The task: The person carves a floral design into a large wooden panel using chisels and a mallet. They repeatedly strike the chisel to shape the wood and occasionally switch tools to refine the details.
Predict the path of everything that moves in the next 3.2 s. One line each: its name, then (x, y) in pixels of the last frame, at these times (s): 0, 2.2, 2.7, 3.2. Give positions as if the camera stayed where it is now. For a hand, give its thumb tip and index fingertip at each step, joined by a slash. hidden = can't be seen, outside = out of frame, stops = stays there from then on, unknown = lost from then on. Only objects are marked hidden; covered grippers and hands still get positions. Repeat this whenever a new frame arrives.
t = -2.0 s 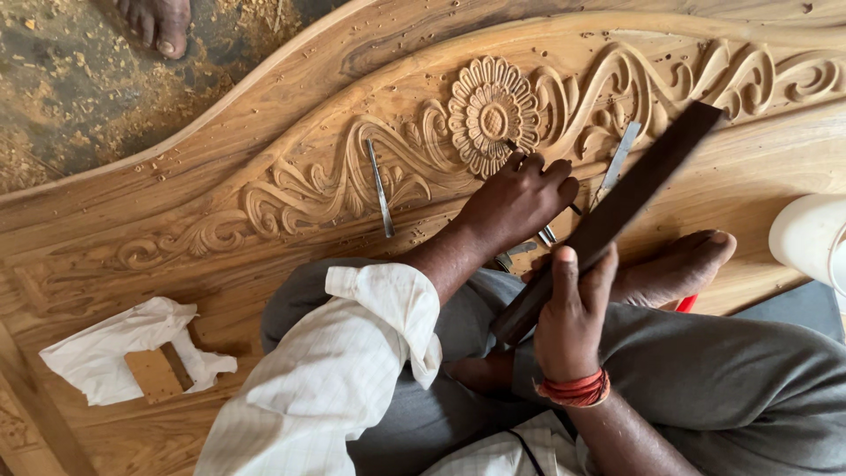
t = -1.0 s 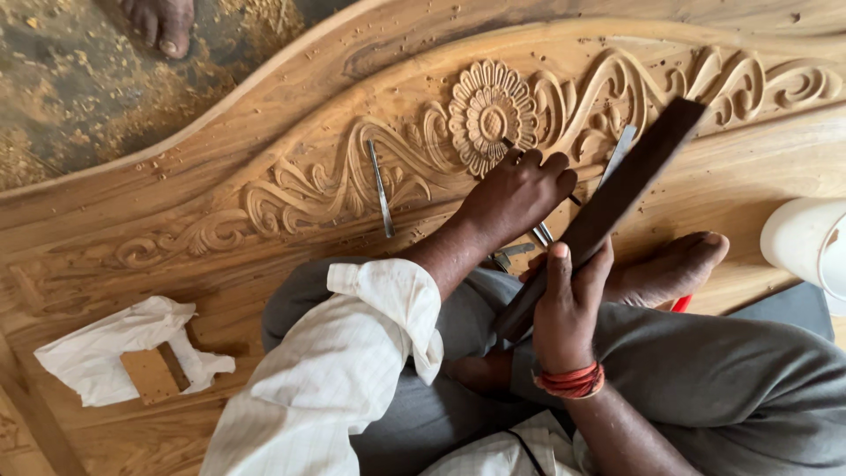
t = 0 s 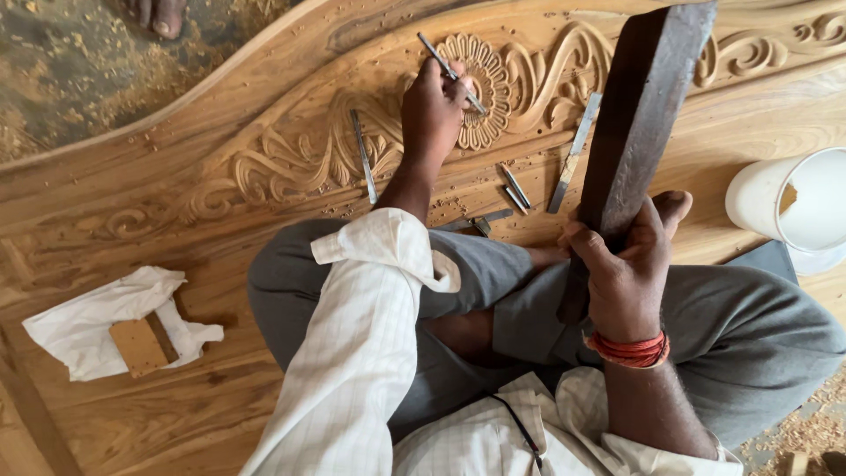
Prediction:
dark wooden mallet bar: (634, 152) hidden (570, 88) (575, 110)
slim dark steel chisel: (451, 73) (460, 66) (466, 63) (476, 81)
left hand: (465, 80)/(455, 73) (468, 75)/(455, 65) (480, 84)/(466, 78) (486, 93)/(470, 77)

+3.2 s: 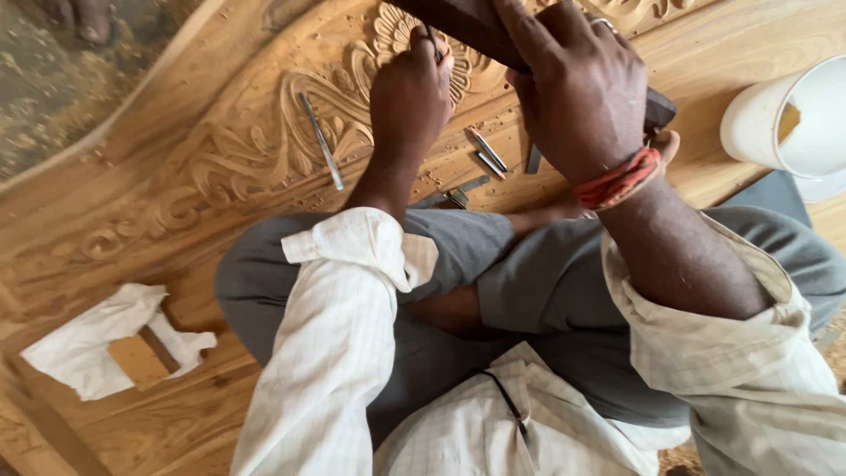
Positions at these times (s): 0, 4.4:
dark wooden mallet bar: (529, 46) (598, 63)
left hand: (446, 50)/(424, 36) (429, 58)/(429, 59)
right hand: (518, 66)/outside (520, 54)/(525, 48)

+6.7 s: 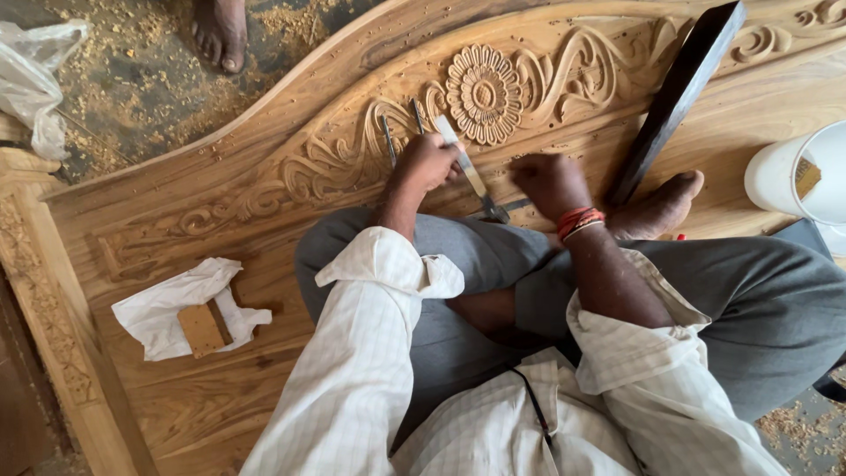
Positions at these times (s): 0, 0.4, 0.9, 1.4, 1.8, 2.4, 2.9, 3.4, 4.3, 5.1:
flat chisel with tan band: (464, 161) (451, 170) stops
small steel detail gouge: (525, 166) (526, 165) (533, 136) (509, 92) (500, 80) (498, 82) (505, 85) (501, 87) (509, 106) (503, 98)
left hand: (463, 151)/(462, 156) (443, 155)/(433, 179) (440, 117)/(423, 132) (420, 48)/(417, 69) (418, 39)/(420, 57) (420, 40)/(422, 58) (421, 40)/(423, 52) (421, 40)/(424, 49) (426, 38)/(426, 55) (429, 40)/(422, 69)
right hand: (507, 177)/(514, 175) (527, 182)/(536, 179) (528, 132)/(529, 130) (498, 77)/(500, 77) (488, 70)/(489, 70) (487, 72)/(487, 72) (493, 74)/(495, 76) (489, 76)/(491, 79) (503, 91)/(502, 93) (490, 85)/(491, 89)

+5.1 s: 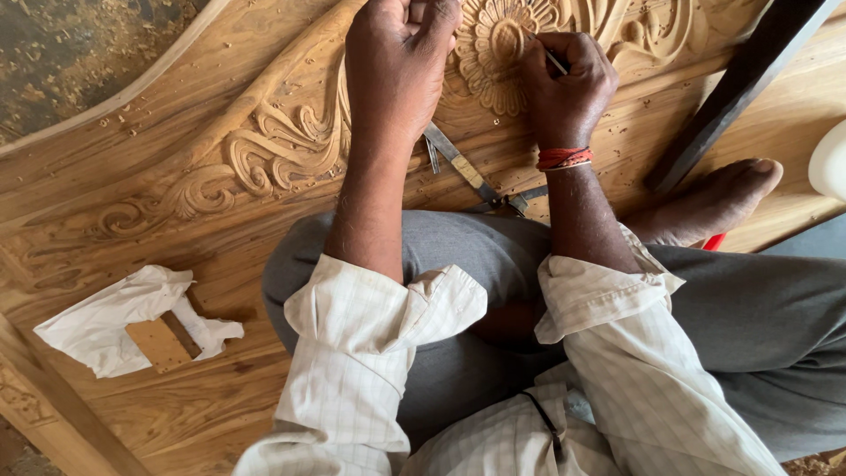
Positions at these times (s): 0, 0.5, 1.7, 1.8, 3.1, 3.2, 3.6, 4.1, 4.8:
small steel detail gouge: (554, 61) (553, 58) (555, 55) (551, 55) (546, 57) (547, 54) (546, 51) (547, 43) (545, 44)
left hand: outside/(440, 32) outside/(430, 40) outside/(436, 33) outside/(437, 32) outside/(441, 32) outside/(440, 31) outside/(440, 34) outside/(448, 32) outside/(455, 23)
right hand: (538, 40)/(540, 48) (539, 41)/(542, 46) (541, 38)/(543, 41) (540, 34)/(543, 37) (532, 36)/(536, 39) (533, 36)/(536, 37) (531, 34)/(536, 37) (533, 22)/(539, 28) (527, 25)/(535, 33)

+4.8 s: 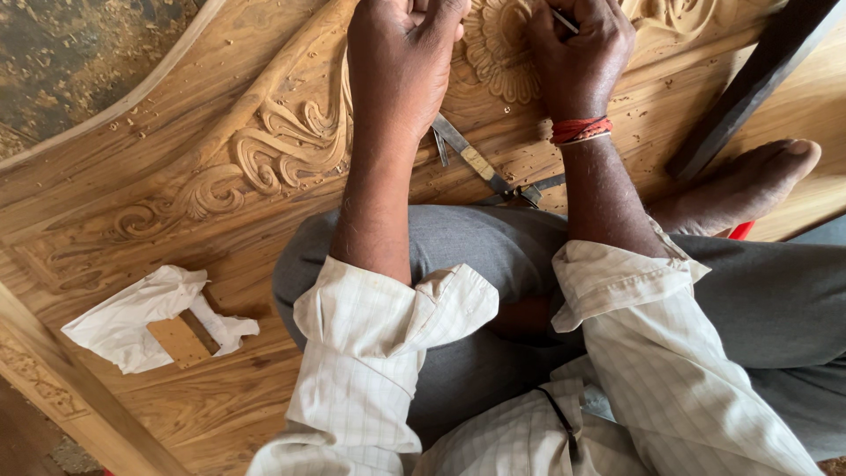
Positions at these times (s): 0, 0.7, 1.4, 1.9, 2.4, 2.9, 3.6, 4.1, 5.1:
small steel detail gouge: (563, 20) (562, 26) (587, 45) (570, 29) (595, 26) (575, 40) (575, 39) (597, 57) (609, 49)
right hand: (543, 1)/(551, 9) (556, 8)/(554, 14) (578, 41)/(589, 24) (561, 22)/(563, 16) (581, 21)/(586, 11) (567, 34)/(574, 23) (564, 34)/(569, 25) (586, 49)/(589, 40) (598, 41)/(600, 33)

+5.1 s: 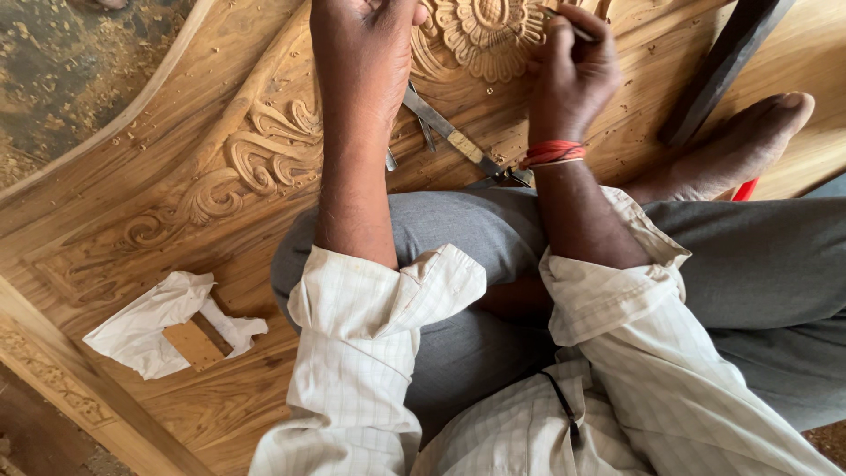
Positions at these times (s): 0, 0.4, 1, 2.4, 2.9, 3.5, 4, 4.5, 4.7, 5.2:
small steel detail gouge: (571, 26) (552, 34) (559, 29) (564, 30) (563, 28) (555, 23) (537, 27) (540, 28) (542, 27) (559, 29)
left hand: outside/(418, 11) outside/(416, 13) outside/(410, 7) outside/(407, 12) outside/(407, 12) outside/(398, 18) stops
right hand: (559, 20)/(560, 12) (542, 28)/(544, 22) (547, 20)/(548, 19) (556, 19)/(556, 16) (551, 20)/(553, 18) (543, 19)/(543, 16) (528, 24)/(530, 18) (532, 24)/(534, 20) (537, 23)/(537, 23) (549, 23)/(552, 21)

